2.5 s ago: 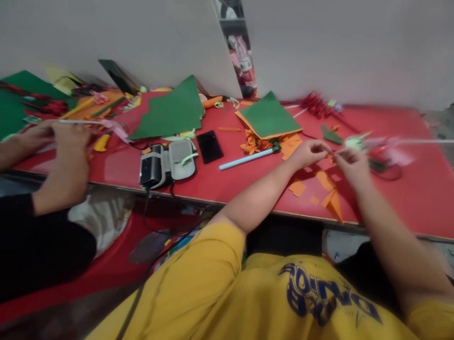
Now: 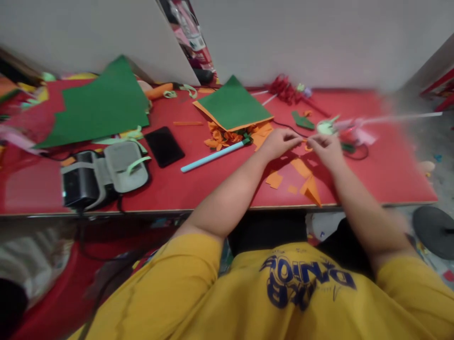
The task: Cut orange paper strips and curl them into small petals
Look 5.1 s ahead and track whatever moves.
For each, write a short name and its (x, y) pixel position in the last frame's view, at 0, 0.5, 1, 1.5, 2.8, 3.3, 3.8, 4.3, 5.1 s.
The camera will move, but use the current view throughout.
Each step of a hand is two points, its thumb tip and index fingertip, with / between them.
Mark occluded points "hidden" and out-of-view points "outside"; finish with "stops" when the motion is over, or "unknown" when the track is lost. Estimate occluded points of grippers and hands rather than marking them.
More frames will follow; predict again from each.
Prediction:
left hand: (303, 139)/(302, 143) (303, 139)/(301, 144) (303, 141)/(301, 145) (300, 142)/(301, 144) (302, 142)/(301, 144) (305, 140)/(299, 144) (304, 140)/(301, 144) (299, 135)/(301, 132) (303, 141)/(301, 141)

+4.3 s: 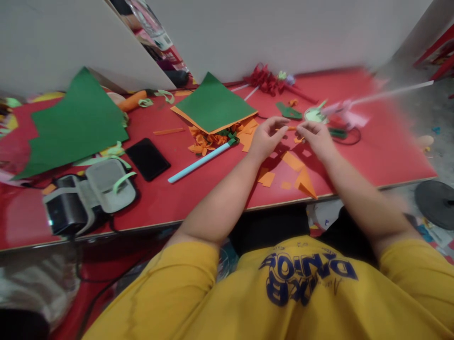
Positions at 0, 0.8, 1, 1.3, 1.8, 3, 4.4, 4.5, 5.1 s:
left hand: (287, 128)/(289, 123) (292, 133)/(290, 134) (292, 134)/(291, 136) (292, 131)/(291, 134) (291, 134)/(290, 133) (289, 133)/(288, 132) (293, 135)/(289, 129) (293, 137)/(289, 131) (290, 133)/(290, 133)
right hand: (292, 127)/(296, 131) (292, 132)/(292, 128) (290, 133)/(290, 126) (288, 134)/(292, 128) (287, 135)/(294, 125) (288, 136)/(292, 133) (288, 132)/(296, 130) stops

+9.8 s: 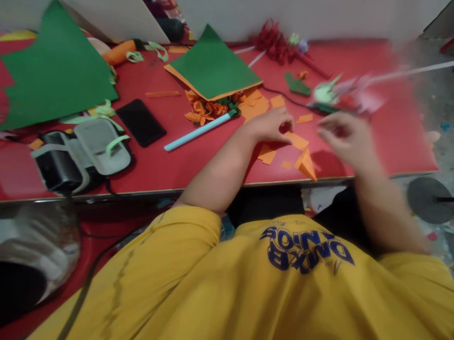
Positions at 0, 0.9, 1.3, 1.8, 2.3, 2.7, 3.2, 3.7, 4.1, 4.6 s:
wide orange paper strip: (297, 141) (299, 119) (299, 118) (302, 124) stops
narrow orange paper strip: hidden hidden hidden (276, 103) (272, 103) (292, 113) (304, 121) (303, 121) (306, 121) (285, 78)
left hand: (289, 144)/(289, 133) (299, 114)/(293, 113) (301, 111)/(290, 113) (277, 111)/(278, 100) (276, 110)/(277, 97) (292, 121)/(296, 104) (303, 132)/(310, 113) (302, 126)/(304, 114) (304, 126)/(302, 124) (287, 83)/(281, 74)

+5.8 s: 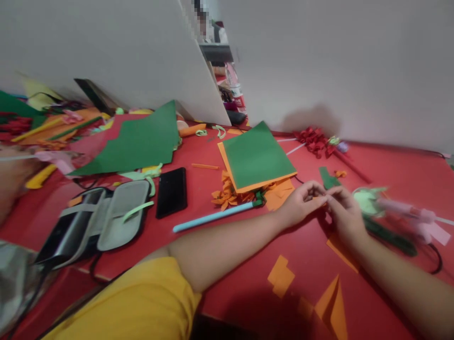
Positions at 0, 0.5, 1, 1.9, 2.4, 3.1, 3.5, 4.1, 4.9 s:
left hand: (332, 199)/(323, 197) (334, 199)/(320, 197) (333, 198)/(320, 197) (326, 194)/(317, 185) (325, 193)/(316, 181) (325, 192)/(316, 185) (325, 192)/(315, 186) (327, 193)/(316, 187) (325, 193)/(319, 184)

